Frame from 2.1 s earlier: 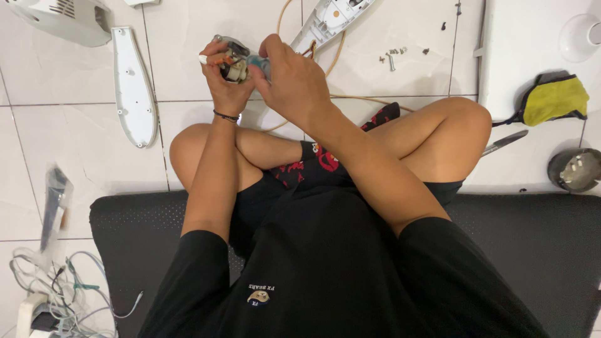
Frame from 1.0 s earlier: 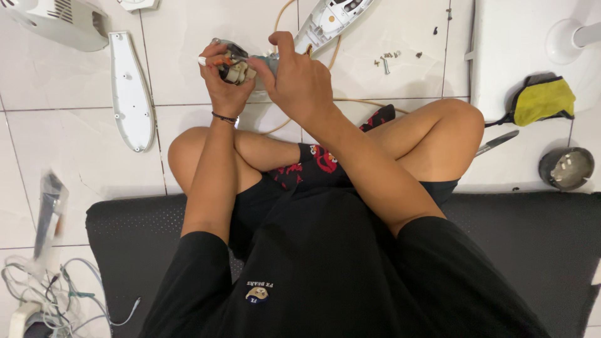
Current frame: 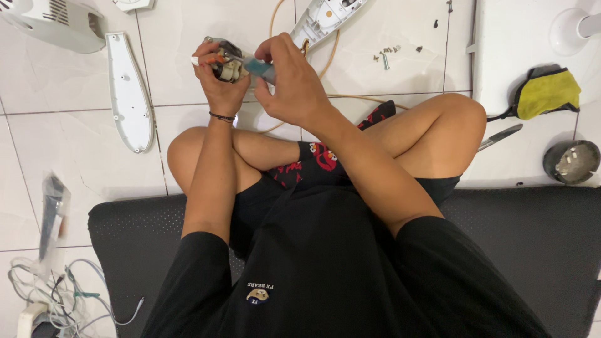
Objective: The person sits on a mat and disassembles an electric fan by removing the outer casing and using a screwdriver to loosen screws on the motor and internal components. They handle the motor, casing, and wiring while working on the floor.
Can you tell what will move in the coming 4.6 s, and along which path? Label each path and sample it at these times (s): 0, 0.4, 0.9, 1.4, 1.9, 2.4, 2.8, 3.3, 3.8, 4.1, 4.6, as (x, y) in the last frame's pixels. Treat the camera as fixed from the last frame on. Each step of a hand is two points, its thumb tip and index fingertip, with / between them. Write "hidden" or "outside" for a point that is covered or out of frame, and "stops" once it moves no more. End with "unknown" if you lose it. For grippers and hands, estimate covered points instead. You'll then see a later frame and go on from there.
right hand: (258, 79)/(261, 53) (259, 68)/(264, 47) (257, 67)/(266, 38) (261, 61)/(270, 50) (262, 63)/(269, 55) (265, 63)/(273, 55) (261, 65)/(268, 57) (263, 69)/(266, 58) (255, 76)/(264, 56) stops

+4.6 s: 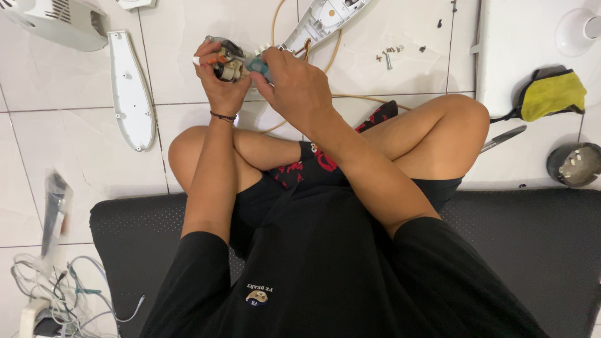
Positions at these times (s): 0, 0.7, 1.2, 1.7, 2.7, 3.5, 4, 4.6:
teal and gray screwdriver: (254, 65) (252, 65) (250, 63) (251, 60) (257, 63) (283, 45) hidden hidden
left hand: (246, 71)/(223, 53) (246, 69)/(223, 54) (246, 69)/(221, 53) (246, 71)/(222, 53) (247, 68)/(222, 51) (251, 68)/(223, 51) (250, 71)/(182, 48) (256, 74)/(203, 55)
right hand: (254, 75)/(268, 58) (257, 78)/(260, 62) (259, 78)/(259, 64) (267, 78)/(260, 68) (250, 73)/(271, 49) (293, 31)/(309, 23) (241, 56)/(237, 37) (243, 68)/(248, 59)

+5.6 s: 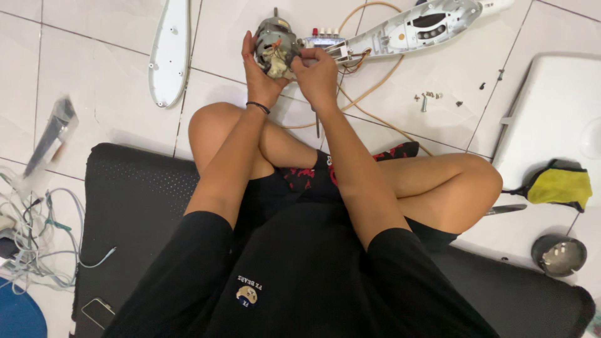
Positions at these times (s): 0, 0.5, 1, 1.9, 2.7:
teal and gray screwdriver: (317, 120) (304, 98) (287, 100) (393, 134) (346, 134)
small black capacitor with wires: (293, 56) (281, 47) (262, 50) (223, 70) (232, 71)
left hand: (297, 76)/(247, 34) (291, 79)/(243, 36) (272, 78)/(228, 46) (220, 64)/(220, 58) (222, 69)/(230, 58)
right hand: (295, 57)/(301, 52) (284, 44)/(288, 44) (267, 49)/(274, 49) (411, 109)/(411, 105) (355, 112)/(362, 107)

